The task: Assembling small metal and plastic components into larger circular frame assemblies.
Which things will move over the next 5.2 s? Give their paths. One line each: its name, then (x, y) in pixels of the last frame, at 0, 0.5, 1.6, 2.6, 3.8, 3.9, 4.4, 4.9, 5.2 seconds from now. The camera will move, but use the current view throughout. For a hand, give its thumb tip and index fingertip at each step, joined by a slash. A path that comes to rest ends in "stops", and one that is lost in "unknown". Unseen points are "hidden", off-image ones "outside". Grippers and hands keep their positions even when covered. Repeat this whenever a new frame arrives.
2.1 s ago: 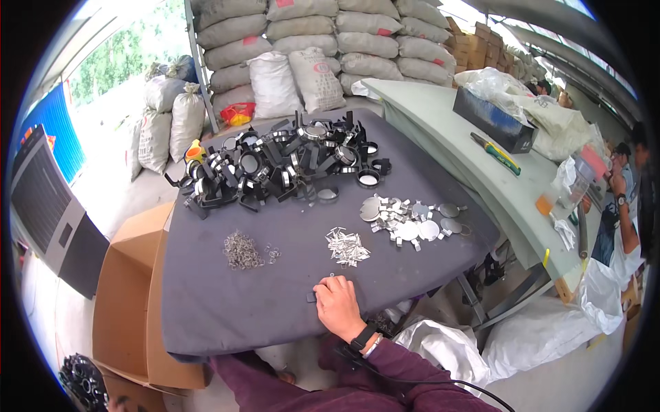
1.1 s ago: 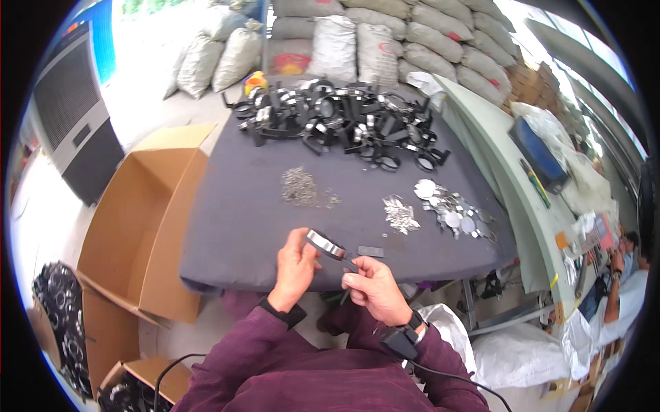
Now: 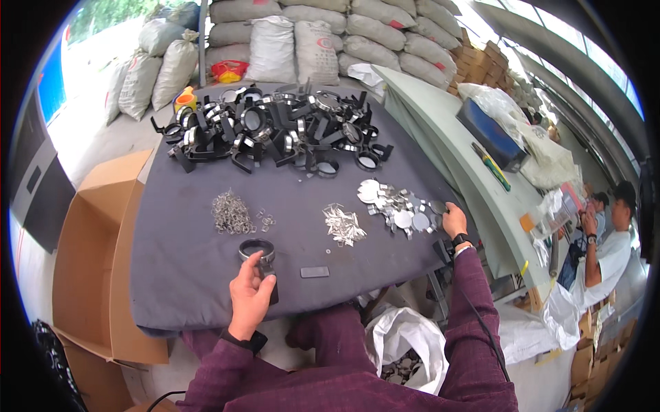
metal disc with tab: (438, 208) (433, 211) (376, 262) (259, 258) (252, 251) stops
small wire spring: hidden hidden hidden hidden hidden hidden hidden (274, 206) (282, 251)
left hand: (272, 278)/(262, 255) (274, 281)/(265, 255) (274, 274)/(264, 249) (279, 275)/(249, 237) (280, 274)/(271, 251) (279, 272)/(271, 252) (270, 263)/(269, 252) stops
right hand: (446, 213)/(448, 202) (437, 208)/(435, 204) (388, 277)/(388, 265) (276, 252)/(276, 250) (278, 260)/(278, 258) (277, 261)/(277, 259) (273, 207)/(270, 201) (277, 207)/(277, 205) (290, 251)/(290, 250)

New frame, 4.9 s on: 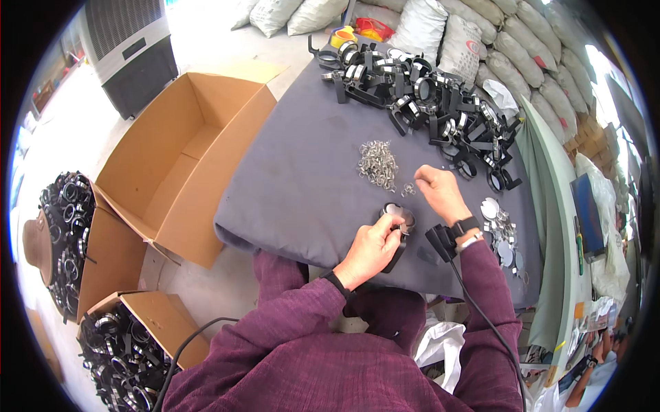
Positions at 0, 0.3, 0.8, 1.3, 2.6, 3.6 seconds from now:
small wire spring: (416, 181) (412, 226) (402, 231) (398, 228) hidden hidden
small metal pin: hidden hidden hidden hidden (461, 225) (400, 229)
right hand: (419, 183)/(419, 181) (420, 230)/(421, 229) (407, 234)/(412, 234) (406, 236)/(410, 235) (461, 238)/(462, 236) (405, 236)/(403, 232)

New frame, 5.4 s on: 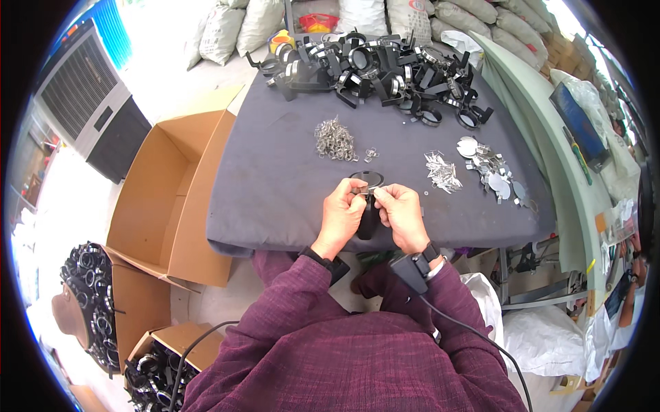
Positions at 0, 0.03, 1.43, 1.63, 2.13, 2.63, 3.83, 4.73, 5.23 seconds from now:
black ring frame with bracket: (367, 187) (367, 187) (369, 194) (374, 195) (379, 198) (374, 196) (373, 141) hidden hidden
metal disc with tab: (368, 181) (368, 181) hidden (373, 190) (380, 196) (375, 193) hidden hidden hidden
flat dark rectangular strip: hidden hidden hidden hidden (411, 208) (380, 204) (425, 205) (440, 192) (441, 190)
left hand: (361, 197)/(363, 188) (361, 196)/(363, 187) (364, 200)/(373, 193) (366, 204)/(375, 195) (369, 202)/(363, 198) (367, 201)/(366, 203) (357, 138)/(354, 144) (145, 293)/(150, 294) (192, 359)/(191, 359)
right hand: (376, 189)/(376, 196) (376, 189)/(375, 196) (367, 207)/(382, 196) (381, 202)/(388, 195) (413, 214)/(411, 202) (379, 211)/(382, 202) (422, 206)/(428, 208) (442, 193)/(442, 180) (440, 190)/(440, 174)

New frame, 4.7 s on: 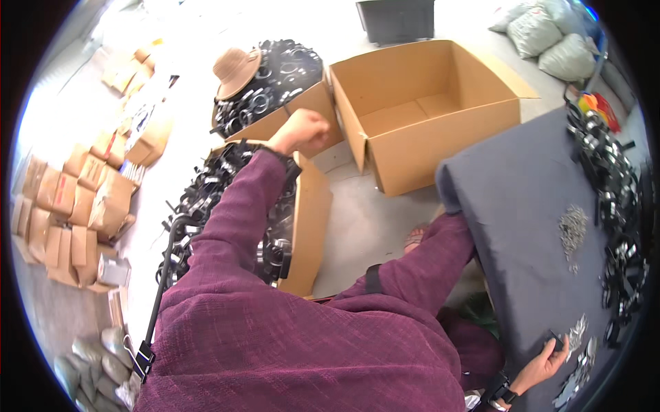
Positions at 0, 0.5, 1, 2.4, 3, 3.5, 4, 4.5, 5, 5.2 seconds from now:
black ring frame with bracket: hidden hidden (289, 129) (533, 244) stops
flat dark rectangular strip: (554, 341) (555, 341) (541, 330) (549, 329) stops
left hand: (329, 128)/(331, 133) (284, 200)/(283, 198) (282, 111)/(274, 119) (525, 379)/(539, 383) (519, 384)/(543, 382) (516, 385)/(541, 383) (516, 381)/(542, 378) (514, 385)/(539, 382) stops
right hand: (554, 343)/(563, 336) (556, 340)/(568, 331) (542, 331)/(554, 327) (420, 389)/(422, 392) (428, 389)/(428, 392) (476, 365)/(475, 363) (478, 358)/(479, 356) (484, 353)/(485, 353) (482, 376)/(484, 375) (471, 400)/(470, 400)

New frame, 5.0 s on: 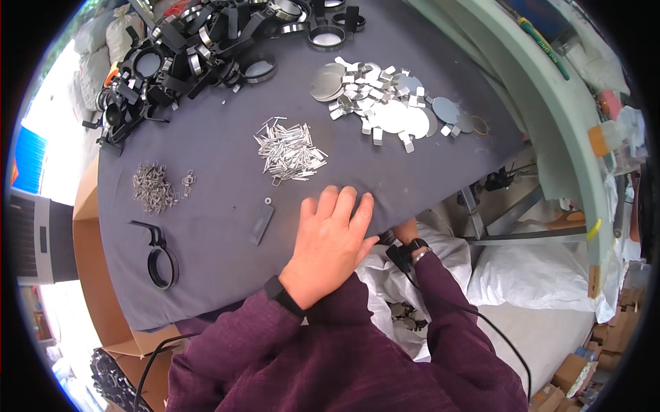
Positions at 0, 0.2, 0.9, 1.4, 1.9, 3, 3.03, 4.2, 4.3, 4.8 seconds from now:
long thin metal strip: hidden hidden (419, 250) (462, 255) (480, 226) hidden hidden hidden hidden hidden
left hand: (368, 241)/(370, 199) (372, 237)/(372, 198) (416, 282)/(422, 275) (427, 299)/(427, 299) (436, 277)/(452, 260) (378, 245)/(400, 209) (379, 244)/(401, 209) (379, 236)/(404, 209) stops
right hand: (389, 216)/(389, 212) (411, 241)/(413, 241) (395, 302)/(388, 299) (456, 281)/(466, 251) (491, 259)/(487, 244) (485, 224)/(486, 225) (486, 225)/(486, 226) (478, 247)/(488, 229) (472, 246)/(483, 229) (478, 245)/(487, 229)

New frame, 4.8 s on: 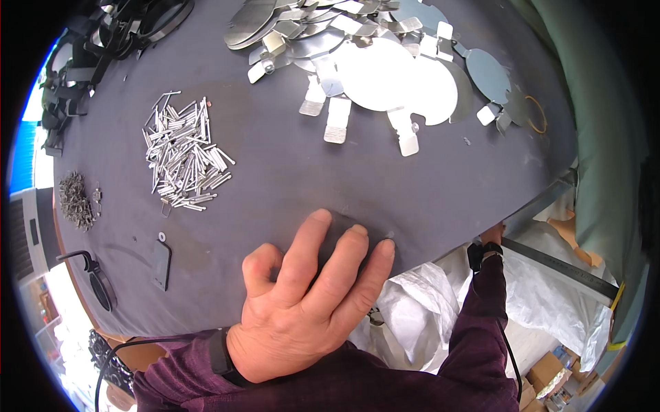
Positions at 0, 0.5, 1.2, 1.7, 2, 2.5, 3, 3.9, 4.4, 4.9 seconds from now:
black ring frame with bracket: (99, 287) (99, 287) (99, 287) (99, 287) (99, 287) (99, 287) (104, 278) (95, 285) (99, 274) (104, 279)
long thin metal strip: hidden hidden hidden (477, 211) (478, 209) (251, 334) hidden hidden hidden hidden
metal disc with tab: hidden hidden hidden hidden hidden (347, 213) (347, 213) (347, 213) (414, 67) (268, 272)
left hand: (335, 282)/(377, 254) (333, 281)/(368, 251) (337, 285)/(371, 254) (342, 277)/(373, 242) (352, 265)/(381, 226) (225, 346)/(214, 328) (118, 279)/(101, 264) (120, 303)/(101, 276) (124, 292)/(95, 257) (132, 294)/(103, 254)
right hand: (474, 226)/(488, 209) (469, 226)/(479, 205) (473, 220)/(484, 208) (478, 215)/(489, 199) (481, 247)/(488, 233) (281, 322)/(271, 321) (81, 253)/(70, 216) (157, 315)/(142, 315) (421, 91)/(441, 91) (349, 229)/(354, 234)

